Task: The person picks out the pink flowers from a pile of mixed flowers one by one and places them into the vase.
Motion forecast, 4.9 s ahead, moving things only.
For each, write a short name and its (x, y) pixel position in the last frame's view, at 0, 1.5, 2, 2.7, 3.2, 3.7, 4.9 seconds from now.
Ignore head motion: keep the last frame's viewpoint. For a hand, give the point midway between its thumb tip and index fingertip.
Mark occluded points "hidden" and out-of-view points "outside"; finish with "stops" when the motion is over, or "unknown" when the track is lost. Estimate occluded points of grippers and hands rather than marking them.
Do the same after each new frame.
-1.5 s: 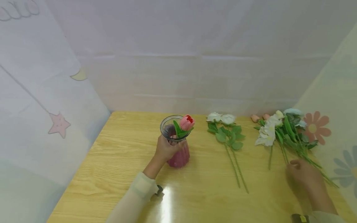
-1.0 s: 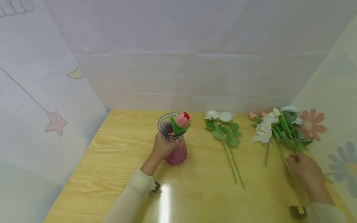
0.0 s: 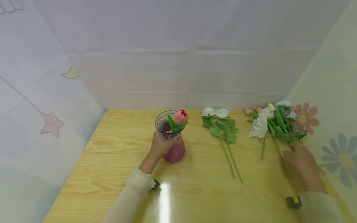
white lily: (263, 129) (264, 125) (271, 120) (273, 114) (267, 113) (255, 112) (223, 119)
right hand: (295, 149) (305, 148) (305, 151) (300, 146) (288, 146) (274, 143) (245, 146)

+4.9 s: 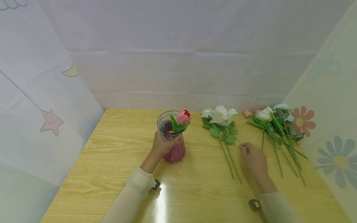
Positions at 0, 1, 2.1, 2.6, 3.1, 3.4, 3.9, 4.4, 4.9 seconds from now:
white rose with leafy stem: (275, 134) (275, 134) (275, 134) (275, 132) (275, 132) (275, 131) (273, 126) (261, 123) (242, 123)
right hand: (245, 147) (261, 148) (295, 153) (293, 156) unknown

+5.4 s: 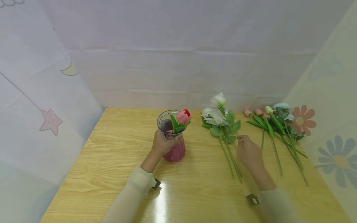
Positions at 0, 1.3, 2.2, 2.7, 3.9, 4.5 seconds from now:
white rose with leafy stem: (229, 122) (208, 135) stops
right hand: (244, 139) (221, 150) (220, 146) (236, 143) (276, 150) (286, 154)

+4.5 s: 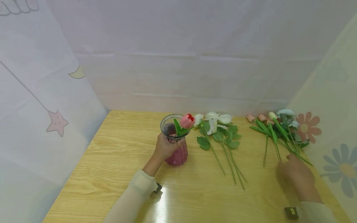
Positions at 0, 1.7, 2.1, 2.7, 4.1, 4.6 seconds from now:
pale pink tulip: (275, 139) hidden hidden (277, 130) (275, 100) (262, 91)

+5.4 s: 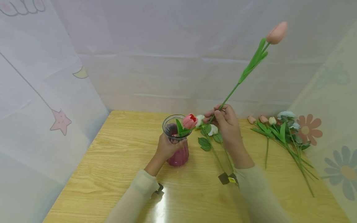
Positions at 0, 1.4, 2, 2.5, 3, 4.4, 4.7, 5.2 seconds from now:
pale pink tulip: (242, 79) (211, 75) (201, 83) (185, 115) (191, 116) stops
right hand: (220, 110) (194, 109) (190, 111) (193, 116) (199, 119) (238, 139) (247, 144) (258, 152)

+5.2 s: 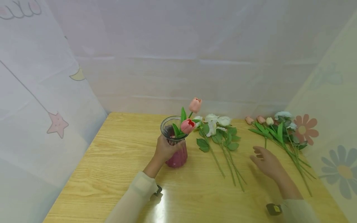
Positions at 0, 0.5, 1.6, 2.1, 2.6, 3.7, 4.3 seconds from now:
right hand: (256, 152) (267, 156) (275, 163) (278, 158) (282, 158) (289, 154) (286, 156)

